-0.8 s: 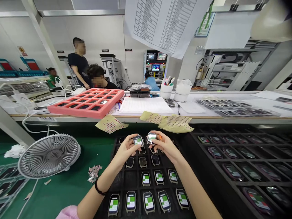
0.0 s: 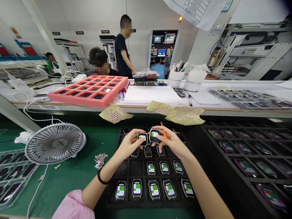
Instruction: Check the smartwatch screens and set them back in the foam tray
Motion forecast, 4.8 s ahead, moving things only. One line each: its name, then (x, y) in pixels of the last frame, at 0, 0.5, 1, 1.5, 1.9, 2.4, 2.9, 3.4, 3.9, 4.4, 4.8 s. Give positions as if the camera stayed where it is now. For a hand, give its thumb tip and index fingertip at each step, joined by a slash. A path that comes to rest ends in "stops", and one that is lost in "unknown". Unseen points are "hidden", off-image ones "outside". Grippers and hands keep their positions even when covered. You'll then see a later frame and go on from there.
left hand: (146, 138)/(145, 134) (147, 138)/(147, 134) (145, 139)/(146, 133) (147, 140)/(145, 132) (144, 136)/(144, 132) (145, 137)/(145, 132) (146, 137)/(145, 136) (146, 136)/(146, 133) (143, 134)/(145, 136) (145, 137)/(145, 131) (142, 133)/(144, 135)
right hand: (157, 136)/(152, 129) (156, 135)/(153, 129) (155, 145)/(154, 130) (154, 143)/(154, 128) (154, 139)/(152, 129) (155, 136)/(153, 130) (155, 134)/(153, 132) (155, 135)/(152, 131) (156, 133)/(152, 130) (154, 137)/(152, 128) (156, 133)/(152, 129)

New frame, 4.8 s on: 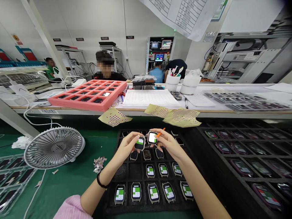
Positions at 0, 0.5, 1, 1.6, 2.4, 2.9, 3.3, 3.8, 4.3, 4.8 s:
orange stick tool: (160, 133) (160, 133) (160, 133) (159, 133) (159, 132) (158, 135) (158, 134) (159, 133) (159, 133) (153, 139)
smartwatch body: (140, 143) (142, 139) (140, 143) (140, 140) (141, 140) (137, 144) (140, 141) (139, 139) (138, 139) (144, 147)
smartwatch body: (153, 138) (153, 137) (154, 139) (154, 137) (155, 138) (157, 142) (155, 140) (154, 138) (155, 138) (149, 144)
left hand: (141, 135)/(143, 137) (144, 139)/(143, 133) (141, 136)/(143, 136) (143, 139)/(142, 133) (146, 145)/(142, 135) (144, 139)/(143, 139) (143, 138)/(144, 134) (145, 140)/(144, 133) (141, 136)/(142, 132) (147, 153)/(151, 140)
right hand: (154, 135)/(150, 131) (154, 135)/(151, 130) (155, 133)/(152, 133) (152, 140)/(151, 130) (151, 143)/(150, 130) (152, 136)/(150, 134) (151, 141)/(150, 133) (153, 137)/(150, 132) (151, 141)/(150, 132) (147, 139)/(144, 138)

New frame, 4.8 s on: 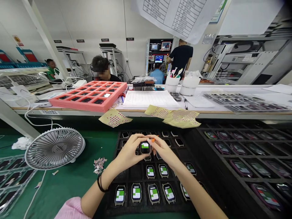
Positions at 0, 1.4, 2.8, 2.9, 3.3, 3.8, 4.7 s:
orange stick tool: (153, 140) (154, 149) (194, 157) (194, 158) (193, 157) (186, 161) (188, 163)
smartwatch body: (145, 147) (144, 156) (146, 160) stops
smartwatch body: (150, 145) (150, 152) (152, 157) stops
left hand: (147, 154)/(151, 141) (148, 158)/(155, 144) (149, 164)/(156, 147) (150, 164)/(156, 147) (150, 163)/(155, 146) stops
right hand: (148, 140)/(144, 138) (146, 161)/(141, 144) (177, 155)/(166, 158) (177, 154)/(166, 159) (176, 154)/(164, 160) (173, 159)/(159, 163) (169, 157)/(158, 163)

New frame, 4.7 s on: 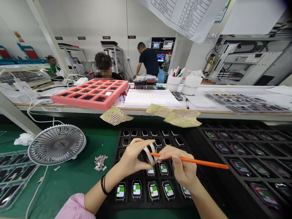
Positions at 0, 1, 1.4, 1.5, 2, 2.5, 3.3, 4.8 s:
orange stick tool: (189, 161) (162, 144) (163, 145) (164, 143) (168, 141) (191, 151) (168, 168) (164, 135)
smartwatch body: (147, 156) (146, 143) (146, 142) (146, 140) (142, 135) (175, 150) (174, 153) hidden
smartwatch body: (153, 153) (150, 141) (150, 141) (153, 139) (157, 136) (187, 152) stops
smartwatch body: (151, 171) (151, 171) (151, 171) (151, 171) (151, 171) (151, 171) (157, 174) (142, 135)
smartwatch body: (164, 168) (164, 168) (164, 168) (164, 168) (164, 168) (164, 168) (166, 174) (153, 135)
left hand: (150, 160)/(156, 142) (148, 147)/(148, 134) (148, 147)/(148, 135) (146, 145)/(145, 133) (141, 141)/(141, 130) (176, 156)/(175, 148) (155, 181)/(157, 165) (146, 138)/(144, 133)
right hand: (171, 155)/(160, 160) (150, 142)/(159, 144) (151, 141)/(159, 145) (155, 138)/(159, 144) (159, 135)/(165, 141) (183, 146)/(191, 151) (162, 162)/(160, 165) (155, 135)/(150, 130)

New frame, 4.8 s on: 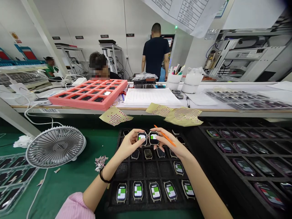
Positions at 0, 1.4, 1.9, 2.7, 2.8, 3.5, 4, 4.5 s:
left hand: (146, 139)/(145, 134) (142, 134)/(143, 129) (144, 138)/(142, 130) (145, 140)/(144, 130) (145, 141)/(144, 130) (142, 134)/(144, 135) stops
right hand: (156, 136)/(151, 131) (156, 134)/(153, 129) (153, 141)/(151, 129) (152, 142)/(150, 130) (152, 143)/(150, 130) (153, 135)/(149, 131) (153, 135)/(149, 130) (154, 138)/(151, 127)

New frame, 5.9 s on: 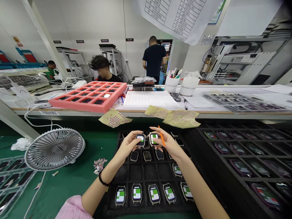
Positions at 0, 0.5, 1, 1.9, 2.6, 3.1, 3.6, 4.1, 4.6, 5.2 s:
orange stick tool: (162, 136) (163, 136) (161, 137) (160, 138) (160, 137) (161, 136) (161, 136) (159, 137) (158, 138) (156, 141)
smartwatch body: (141, 140) (139, 142) (140, 138) (139, 139) (137, 144) (138, 142) (141, 138) (137, 142) (138, 141) (146, 147)
smartwatch body: (154, 139) (156, 140) (155, 138) (151, 138) (152, 138) (152, 138) (152, 138) (152, 140) (152, 139) (151, 144)
left hand: (142, 137)/(143, 133) (139, 134)/(142, 136) (140, 136)/(141, 131) (142, 139)/(142, 132) (141, 136)/(141, 137) (141, 136)/(143, 136) (142, 140)/(142, 131) (140, 134)/(141, 136) (141, 136)/(142, 133) (146, 150)/(152, 139)
right hand: (152, 139)/(150, 128) (153, 135)/(150, 129) (152, 141)/(150, 129) (151, 144)/(148, 129) (152, 139)/(149, 129) (152, 137)/(148, 129) (152, 137)/(149, 129) (149, 142)/(148, 130) (149, 145)/(148, 132) (147, 141)/(144, 134)

